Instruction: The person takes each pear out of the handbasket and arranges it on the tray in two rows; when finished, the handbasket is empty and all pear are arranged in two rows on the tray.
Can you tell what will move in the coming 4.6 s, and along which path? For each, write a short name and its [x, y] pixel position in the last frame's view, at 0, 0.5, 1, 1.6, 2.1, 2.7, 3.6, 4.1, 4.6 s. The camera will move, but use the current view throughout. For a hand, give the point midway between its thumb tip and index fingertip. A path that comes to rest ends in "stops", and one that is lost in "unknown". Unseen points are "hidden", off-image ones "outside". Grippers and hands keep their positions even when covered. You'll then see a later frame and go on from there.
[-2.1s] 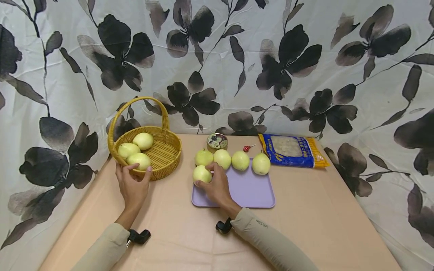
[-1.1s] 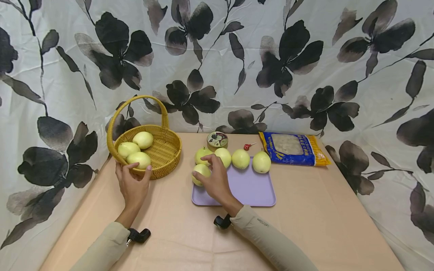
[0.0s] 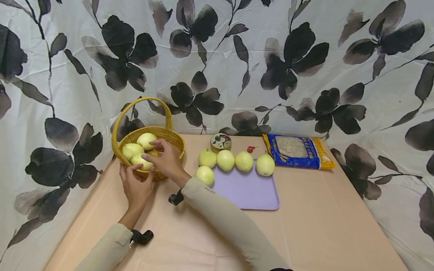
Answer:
pale green pear: [142, 163] [142, 163] [142, 162] [141, 162] [144, 154] [144, 150] [176, 157] [201, 167] [220, 173]
right hand: [144, 150] [140, 149] [140, 155] [138, 158] [140, 149] [141, 145] [174, 154] [200, 165] [220, 171]

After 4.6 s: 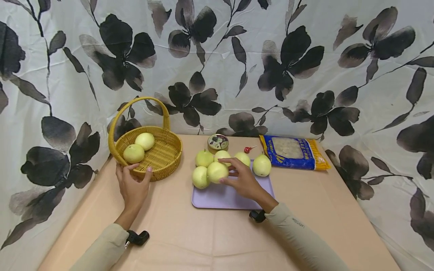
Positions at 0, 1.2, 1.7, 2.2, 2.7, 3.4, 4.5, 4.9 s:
pale green pear: [218, 172] [224, 180] stops
right hand: [217, 171] [222, 175] [212, 162] [192, 151] [167, 144] [140, 142] [130, 149] [130, 149]

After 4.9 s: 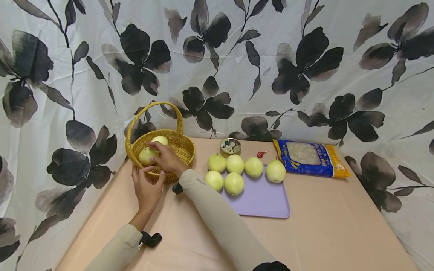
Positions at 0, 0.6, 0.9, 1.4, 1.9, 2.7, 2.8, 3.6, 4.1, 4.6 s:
pale green pear: [149, 157] [149, 158] [149, 159] [157, 165] [159, 165] [161, 156] [164, 156] [202, 166] [233, 173] [256, 179]
right hand: [146, 151] [144, 152] [148, 152] [147, 157] [151, 159] [152, 147] [155, 148] [197, 158] [229, 164] [253, 169]

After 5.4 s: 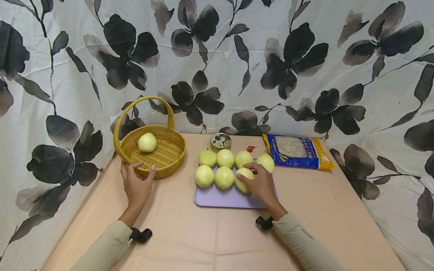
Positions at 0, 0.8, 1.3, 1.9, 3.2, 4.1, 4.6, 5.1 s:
right hand: [240, 172] [243, 166] [223, 158] [196, 156] [148, 149] [137, 145] [141, 144] [141, 144]

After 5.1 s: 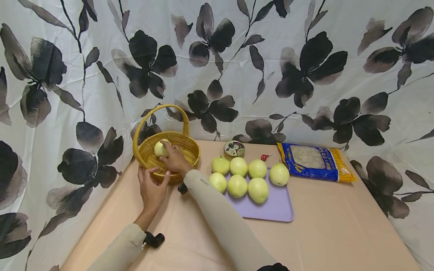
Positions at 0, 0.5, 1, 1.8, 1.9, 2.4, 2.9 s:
pale green pear: [163, 148] [166, 149] [172, 153] [165, 151] [166, 152] [198, 158] [243, 171]
right hand: [157, 149] [167, 146] [166, 150] [157, 150] [159, 150] [190, 157] [239, 168]

